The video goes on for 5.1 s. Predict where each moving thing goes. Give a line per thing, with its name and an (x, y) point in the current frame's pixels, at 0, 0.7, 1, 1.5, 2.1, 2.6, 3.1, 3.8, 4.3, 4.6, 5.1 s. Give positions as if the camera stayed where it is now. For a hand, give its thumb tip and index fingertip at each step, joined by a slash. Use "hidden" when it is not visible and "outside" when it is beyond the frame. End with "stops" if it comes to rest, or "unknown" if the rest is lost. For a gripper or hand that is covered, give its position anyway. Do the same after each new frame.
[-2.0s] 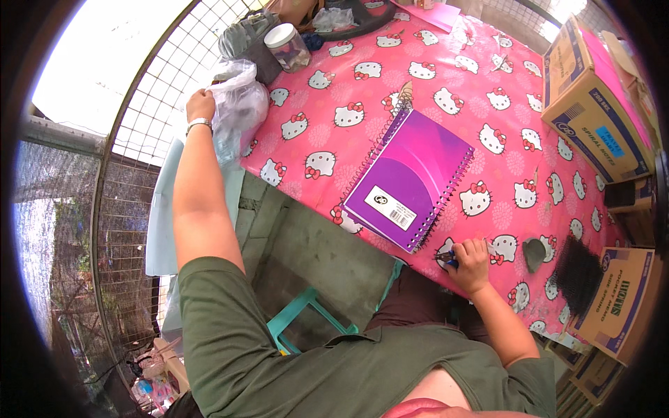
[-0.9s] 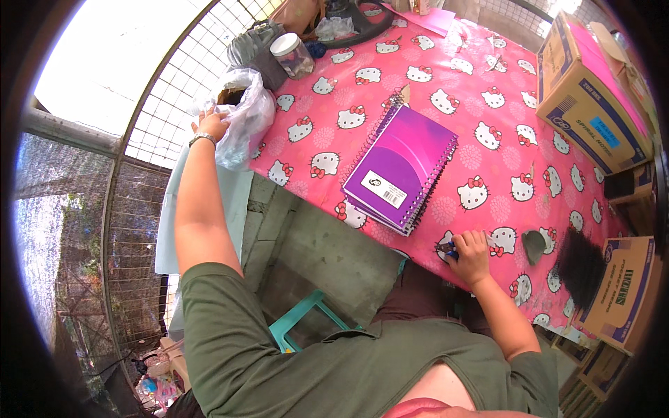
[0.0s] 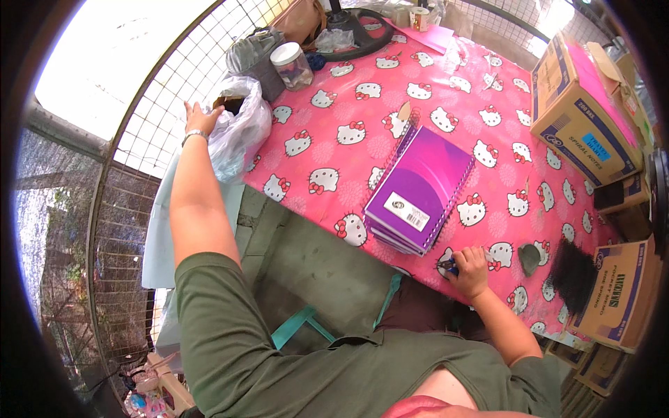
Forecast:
white plastic bag: (238, 127) (233, 130) (228, 133) (224, 133) (225, 133) (219, 137) (223, 144) stops
blue-handled cutting pliers: (448, 265) (454, 271) (450, 270) (444, 268) (438, 265) (438, 266) (443, 243) (430, 250) (434, 245) (433, 245) (423, 262)
left hand: (210, 115)/(187, 109) (219, 138)/(211, 138) (209, 137)/(202, 133) (206, 136)/(185, 127) (223, 135)/(201, 125) (231, 152)/(211, 148) (327, 206)/(322, 189) (424, 186)/(407, 161) (411, 195)/(402, 164) (403, 190)/(400, 167) (408, 197)/(402, 166)
right hand: (446, 271)/(452, 257) (451, 271)/(455, 259) (449, 274)/(453, 262) (444, 274)/(451, 260) (439, 272)/(446, 256) (437, 273)/(445, 256) (436, 257)/(447, 231) (426, 263)/(427, 241) (428, 266)/(433, 232) (427, 267)/(429, 234) (422, 266)/(415, 251)

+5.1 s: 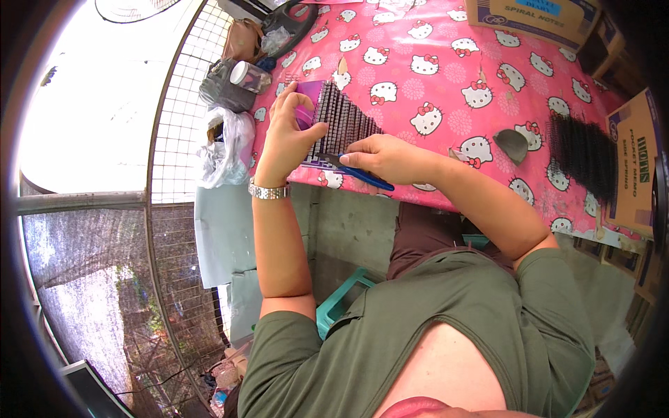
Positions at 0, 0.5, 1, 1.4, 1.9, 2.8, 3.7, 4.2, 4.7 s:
blue-handled cutting pliers: (353, 170) (356, 153) (357, 156) (361, 157) (363, 159) (372, 159) stops
left hand: (322, 127)/(307, 108) (323, 130)/(305, 107) (329, 137)/(308, 92) stops
right hand: (343, 172)/(350, 165) (354, 167)/(352, 143) (360, 167)/(354, 142) (355, 168)/(357, 155) (360, 173)/(358, 155) (367, 174)/(365, 161) (368, 177)/(367, 159) (369, 167)/(368, 151) (374, 172)/(372, 152)

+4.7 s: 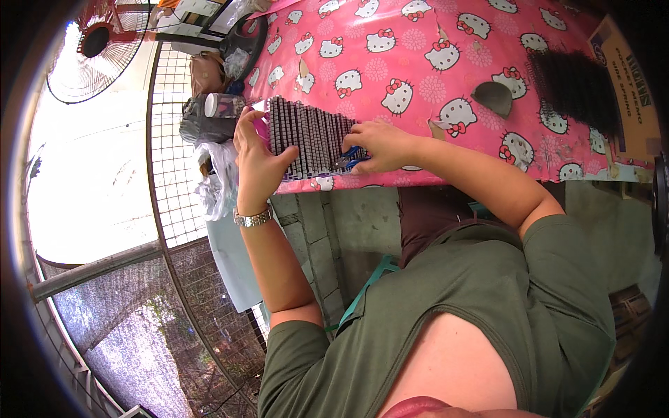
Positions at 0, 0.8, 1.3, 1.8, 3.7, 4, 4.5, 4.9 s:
blue-handled cutting pliers: (352, 158) (358, 161) (359, 160) (358, 161) (371, 159) stops
right hand: (355, 168)/(348, 148) (359, 172)/(355, 153) (360, 168)/(360, 153) (365, 175)/(358, 155) (376, 171)/(370, 153) (372, 172)/(373, 161) (370, 173)/(373, 162) (376, 172)/(370, 158)

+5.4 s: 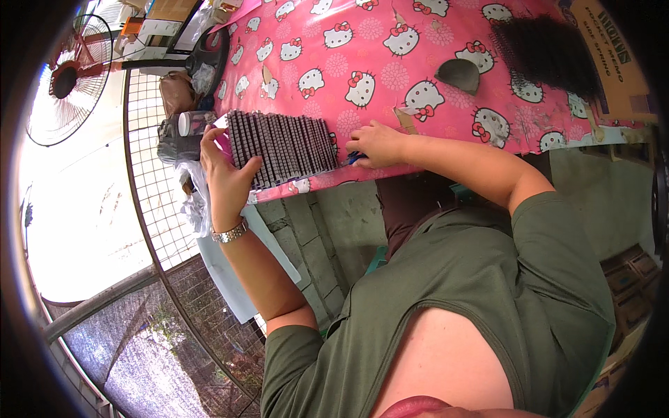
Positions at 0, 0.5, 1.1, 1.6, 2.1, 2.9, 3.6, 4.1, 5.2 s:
left hand: (254, 159)/(222, 131) (255, 158)/(222, 131) (256, 159)/(222, 132) (255, 159)/(222, 131) (254, 158)/(222, 131) (254, 158)/(223, 131) (254, 158)/(223, 131) (255, 157)/(222, 133) (281, 172)/(289, 161)

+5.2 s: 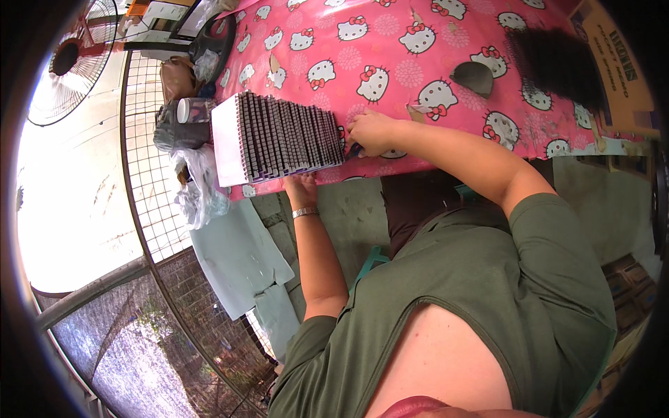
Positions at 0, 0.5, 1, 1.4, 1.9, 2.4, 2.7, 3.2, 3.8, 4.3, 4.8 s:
blue-handled cutting pliers: (354, 149) (366, 117) (449, 91) (417, 107) (341, 104) (317, 119) (317, 123) (330, 118) (334, 116) (341, 110) (342, 113)
stack of purple spiral notebooks: (278, 139) (279, 136) (298, 109) (295, 111) (302, 96) stops
left hand: (282, 165)/(291, 154) (302, 164)/(308, 152) (358, 143)/(358, 139) (301, 153)/(319, 140) (324, 156)/(331, 143) (308, 148)/(301, 150) (305, 149)/(302, 149) (298, 153)/(299, 152) (304, 151)/(306, 150) (306, 152)/(307, 151) (312, 152)/(313, 153)
right hand: (363, 160)/(353, 147) (373, 135)/(368, 114) (442, 107)/(438, 88) (417, 118)/(416, 103) (367, 102)/(348, 80) (343, 104)/(330, 92) (347, 100)/(351, 94) (349, 96)/(333, 90) (348, 93)/(344, 88) (355, 91)/(351, 87) (359, 97)/(358, 92)

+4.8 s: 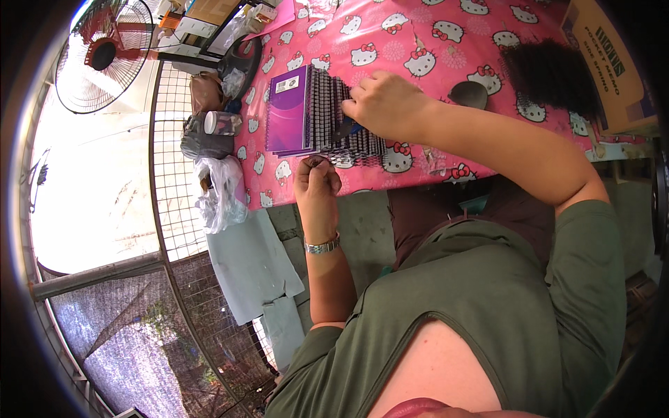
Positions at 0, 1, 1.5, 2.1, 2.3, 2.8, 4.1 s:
blue-handled cutting pliers: (348, 127) (350, 136) (353, 137) (352, 135) (363, 129) (359, 138) (365, 143)
bunch of black wire clippings: (317, 165) (322, 163) (327, 161) (329, 161) (332, 163) (333, 163) (340, 163)
left hand: (322, 161)/(323, 162) (333, 160)/(333, 162) (341, 156)/(338, 160) (340, 155)/(342, 160) (340, 158)/(340, 160) (349, 159)/(346, 159) (354, 159)/(351, 164)
right hand: (363, 114)/(362, 110) (368, 123)/(369, 120) (370, 122)/(372, 120) (372, 123)/(374, 121) (375, 119)/(375, 116) (377, 127)/(381, 124) (379, 131)/(384, 131)

